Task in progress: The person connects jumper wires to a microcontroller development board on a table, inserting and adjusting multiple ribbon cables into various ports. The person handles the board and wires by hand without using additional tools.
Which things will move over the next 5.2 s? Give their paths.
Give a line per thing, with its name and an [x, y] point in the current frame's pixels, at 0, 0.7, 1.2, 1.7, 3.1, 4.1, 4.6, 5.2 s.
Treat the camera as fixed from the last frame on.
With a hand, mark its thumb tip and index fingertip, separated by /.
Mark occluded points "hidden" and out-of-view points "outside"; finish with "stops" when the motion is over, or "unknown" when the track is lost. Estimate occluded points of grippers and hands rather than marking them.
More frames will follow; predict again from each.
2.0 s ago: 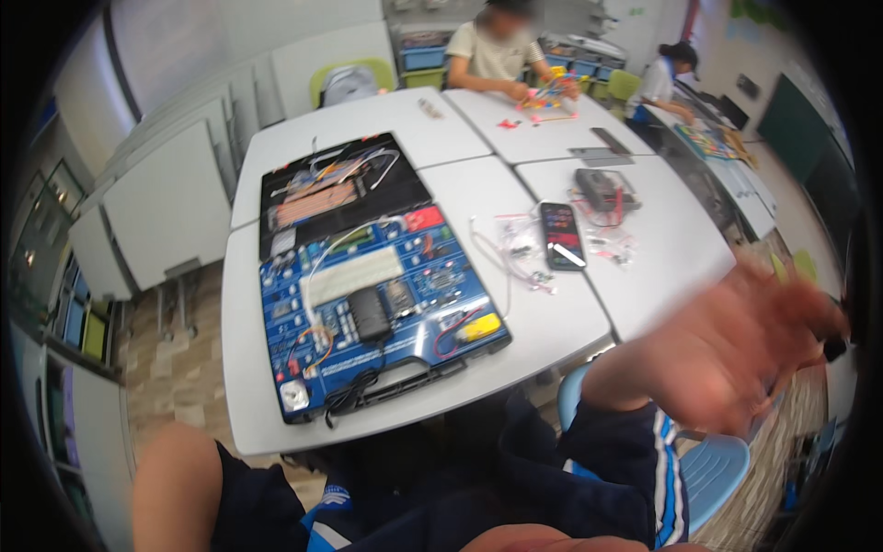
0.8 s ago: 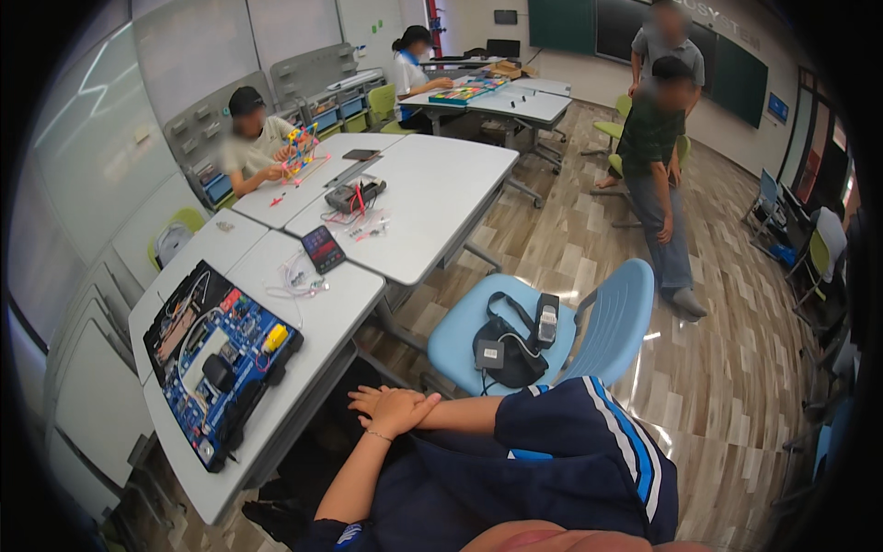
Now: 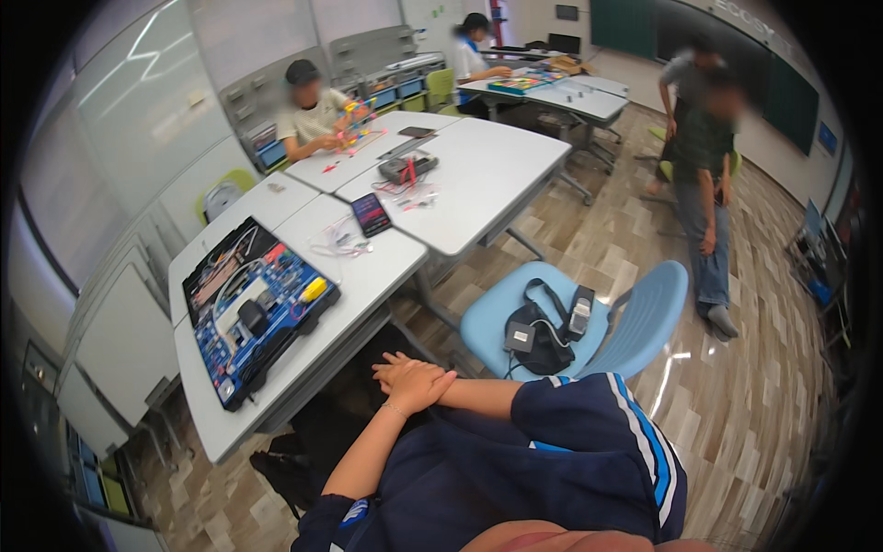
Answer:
left hand: [451, 377]/[442, 377] [448, 382]/[436, 386] [450, 379]/[435, 378] [447, 380]/[433, 383] [450, 381]/[438, 386] [451, 381]/[440, 383] [353, 396]/[358, 382] [149, 357]/[156, 351]

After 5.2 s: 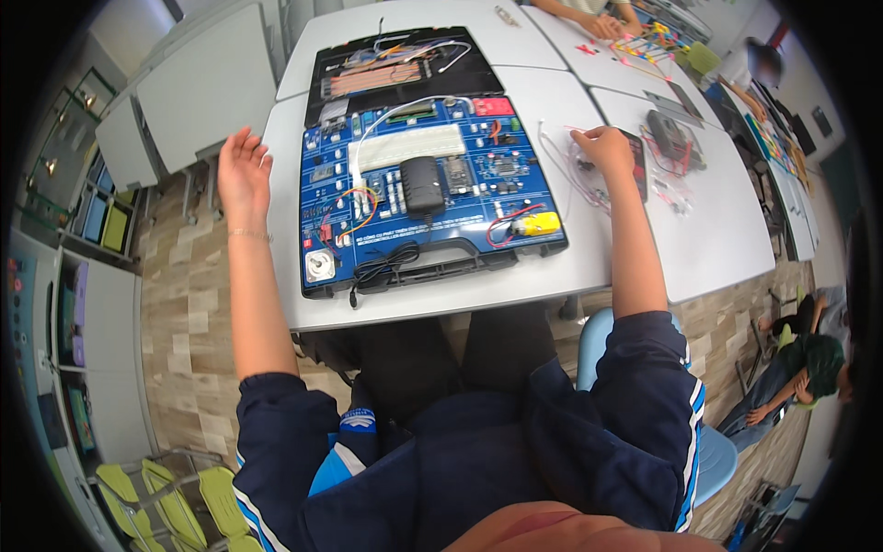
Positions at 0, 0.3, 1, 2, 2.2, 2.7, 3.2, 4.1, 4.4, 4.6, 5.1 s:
white ribbon cable: [566, 163] [566, 160] [510, 116] [330, 129] [344, 121] [431, 124] [446, 128] stops
left hand: [229, 137]/[245, 129] [254, 130]/[266, 126] [289, 130]/[302, 133] [296, 136]/[307, 139] stops
right hand: [574, 137]/[588, 141] [578, 131]/[587, 131] [598, 89]/[594, 77] [409, 131]/[397, 111] [423, 129]/[412, 109] [457, 101]/[457, 99] [460, 101]/[462, 100] [453, 111]/[457, 109] [452, 112]/[458, 111] [453, 114]/[459, 112] [472, 88]/[470, 87]

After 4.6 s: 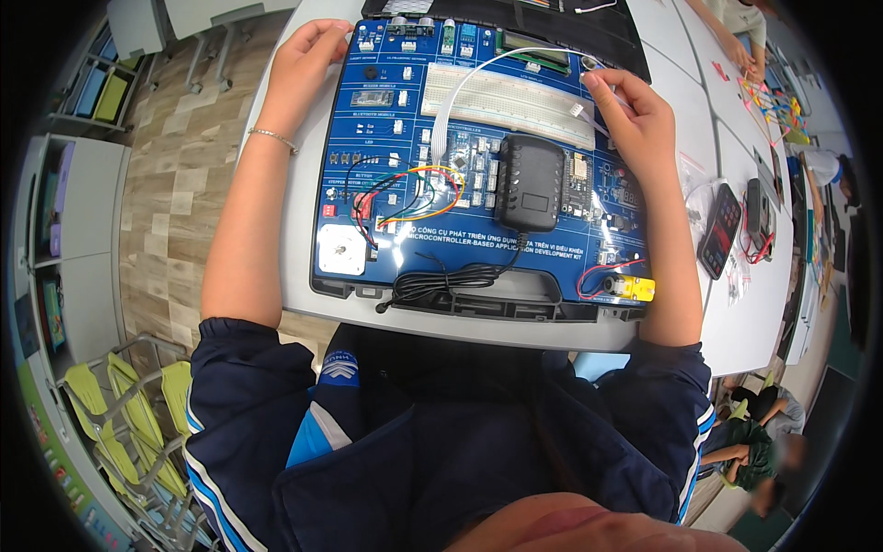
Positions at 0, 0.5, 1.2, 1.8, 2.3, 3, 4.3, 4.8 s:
white ribbon cable: [606, 132] [627, 141] [665, 188] [680, 199] [680, 199] hidden hidden hidden
white ribbon cable: [694, 200] [694, 200] [694, 200] [701, 182] [638, 22] outside hidden hidden
left hand: [344, 27]/[352, 30] [346, 27]/[353, 31] [338, 26]/[347, 30] [347, 29]/[353, 29] [359, 25]/[363, 27] stops
right hand: [587, 81]/[590, 78] [633, 69]/[623, 61] [673, 139]/[682, 142] [702, 121]/[694, 118] [698, 82]/[684, 47] [498, 31]/[497, 28] [493, 34]/[504, 39] [499, 42]/[507, 44]

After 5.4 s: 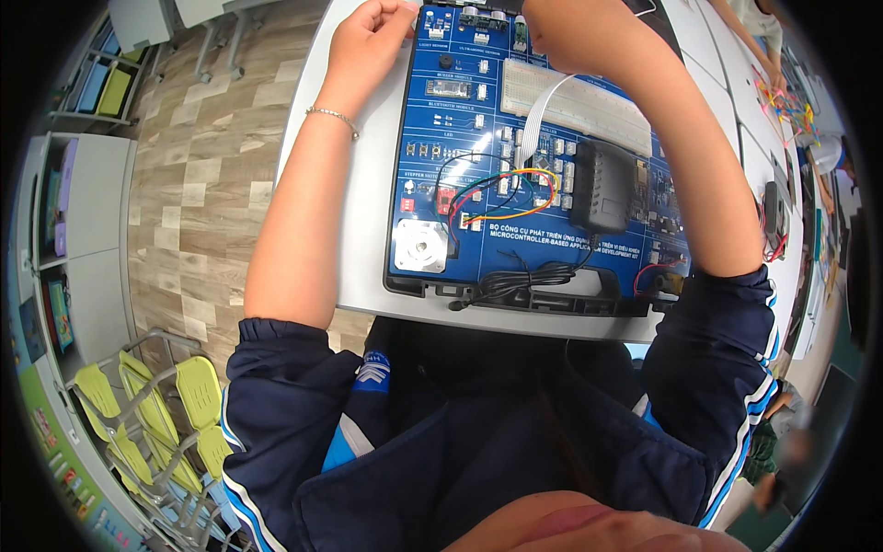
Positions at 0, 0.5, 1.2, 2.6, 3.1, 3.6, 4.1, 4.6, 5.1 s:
white ribbon cable: hidden [640, 69] [610, 98] [616, 63] [555, 51] [560, 37] [540, 32] [512, 40] [521, 39]
right hand: [553, 38]/[556, 35] [639, 92]/[650, 118] [598, 175]/[588, 156] [574, 133]/[586, 116] [530, 120]/[518, 95] [539, 108]/[542, 37] [614, 63]/[589, 42] [528, 135]/[527, 127] [539, 144]/[535, 139]

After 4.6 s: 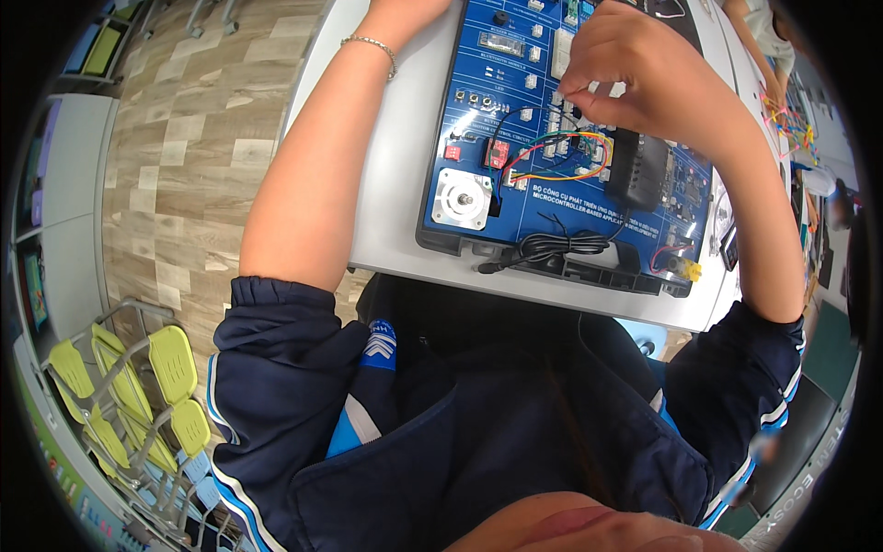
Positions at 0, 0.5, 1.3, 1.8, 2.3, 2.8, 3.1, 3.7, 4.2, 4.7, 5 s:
white ribbon cable: hidden hidden hidden hidden [734, 205] [707, 193] [724, 184] [728, 185] [739, 151] [739, 125] [732, 115]
white ribbon cable: [590, 8] [585, 10] [591, 10] [598, 14] [616, 50] stops
right hand: [582, 101]/[582, 94] [580, 114]/[578, 109] [572, 108]/[590, 108] [580, 112]/[583, 109] [746, 133]/[752, 117] [720, 152]/[722, 147] [750, 159]/[755, 149] [744, 150]/[746, 123] [724, 75]/[726, 50] outside outside

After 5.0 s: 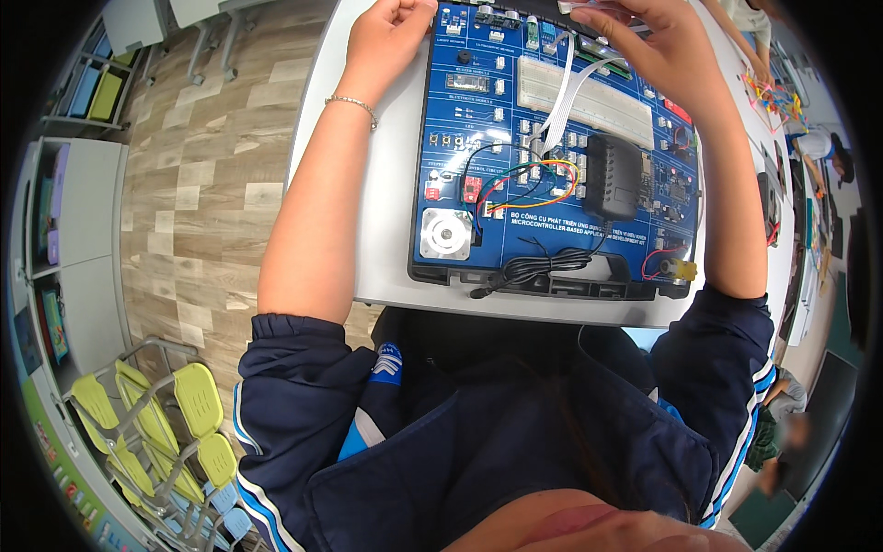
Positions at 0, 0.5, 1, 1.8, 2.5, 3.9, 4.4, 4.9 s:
white ribbon cable: [690, 110] [639, 34] hidden hidden hidden [645, 16] [654, 21] hidden
right hand: [579, 14]/outside [569, 21]/[557, 4] [516, 21]/[520, 20] [515, 26]/[525, 19] [511, 21]/[520, 21] [513, 35]/[524, 33] [509, 25]/[516, 26] [599, 47]/[610, 55]

